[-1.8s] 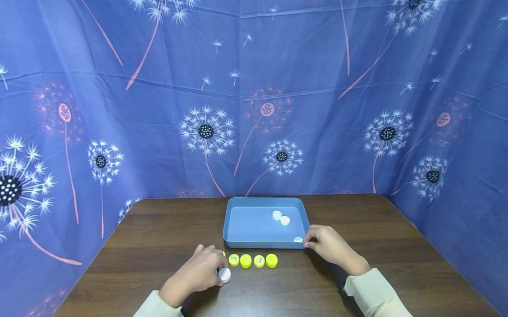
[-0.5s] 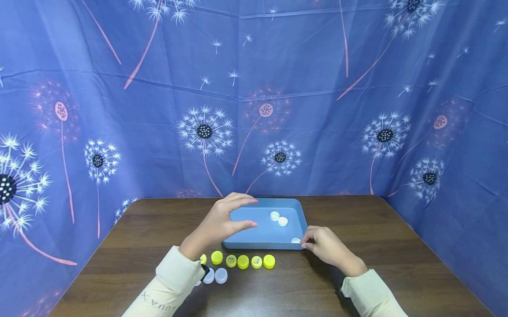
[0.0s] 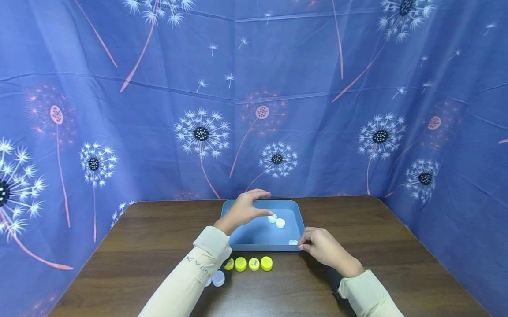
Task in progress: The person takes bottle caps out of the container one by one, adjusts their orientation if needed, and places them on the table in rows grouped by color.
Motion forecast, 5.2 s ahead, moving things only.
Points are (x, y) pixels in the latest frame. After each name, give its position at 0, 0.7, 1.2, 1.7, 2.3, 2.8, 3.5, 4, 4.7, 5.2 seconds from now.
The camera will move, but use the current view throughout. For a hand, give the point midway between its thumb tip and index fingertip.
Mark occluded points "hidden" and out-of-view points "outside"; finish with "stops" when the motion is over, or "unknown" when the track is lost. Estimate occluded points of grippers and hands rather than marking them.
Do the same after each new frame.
white bottle cap: (272, 218) (272, 218) (273, 220) (274, 224) (275, 227) (272, 216) (255, 212) (240, 235) (235, 273) (234, 282)
left hand: (277, 205) (282, 219) (282, 224) (282, 228) (281, 232) (279, 220) (263, 215) (248, 237) (237, 279) (236, 291)

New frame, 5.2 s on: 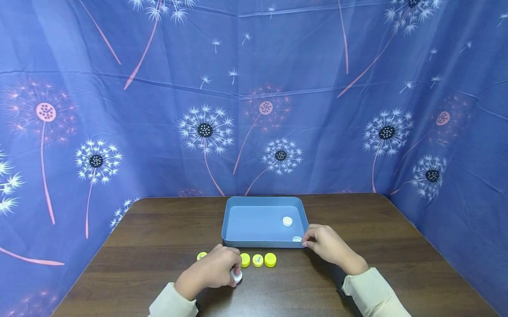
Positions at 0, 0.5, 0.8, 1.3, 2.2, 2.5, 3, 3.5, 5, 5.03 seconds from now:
white bottle cap with green print: (287, 221) (287, 221) (287, 221) (287, 221) (287, 221) (287, 221) (291, 221) (290, 224) (286, 204) (285, 203)
left hand: (238, 285) (236, 284) (237, 281) (246, 241) (299, 199) (304, 206) (306, 223) (298, 227) (300, 207) (299, 207)

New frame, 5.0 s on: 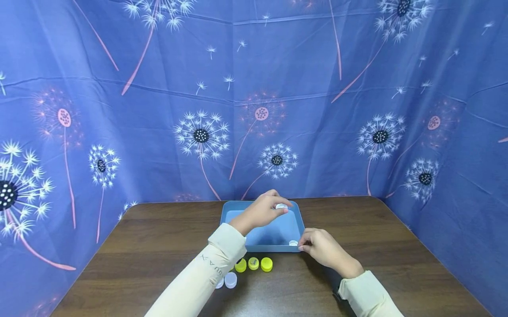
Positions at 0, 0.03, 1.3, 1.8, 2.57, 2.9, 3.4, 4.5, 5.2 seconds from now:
white bottle cap with green print: (282, 207) (281, 207) (248, 271) (248, 279) stops
left hand: (296, 210) (295, 210) (255, 279) (254, 290) (252, 287) (256, 267) (289, 216) (301, 242) (295, 243)

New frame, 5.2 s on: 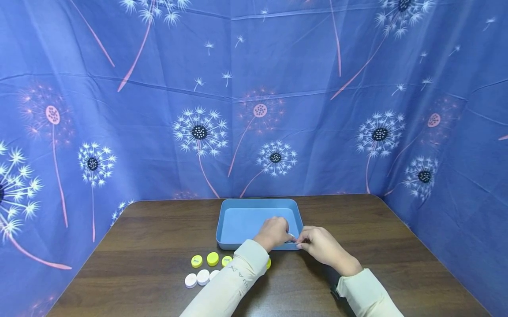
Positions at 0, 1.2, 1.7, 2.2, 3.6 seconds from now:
white bottle cap: (291, 237) (291, 225) (283, 218) (261, 252) (259, 280)
left hand: (295, 242) (297, 230) (291, 223) (268, 258) (260, 286)

